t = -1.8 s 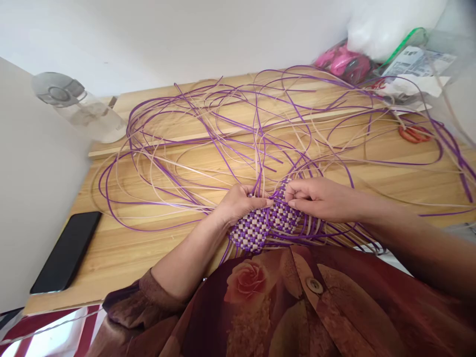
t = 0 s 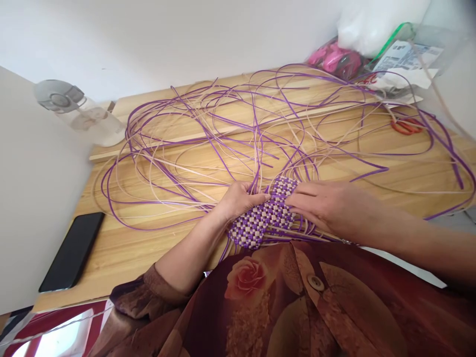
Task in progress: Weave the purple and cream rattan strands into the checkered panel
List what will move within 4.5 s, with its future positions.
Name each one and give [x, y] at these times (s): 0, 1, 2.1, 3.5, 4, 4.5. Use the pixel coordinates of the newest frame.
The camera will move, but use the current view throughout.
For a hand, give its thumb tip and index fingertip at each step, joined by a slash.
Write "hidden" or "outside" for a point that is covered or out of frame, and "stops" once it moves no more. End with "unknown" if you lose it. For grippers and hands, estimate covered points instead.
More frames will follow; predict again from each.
purple rattan strand: hidden hidden hidden hidden [274, 228] [226, 201]
right hand: [300, 210]/[298, 216] [296, 197]/[294, 196] [275, 191]/[265, 184] unknown

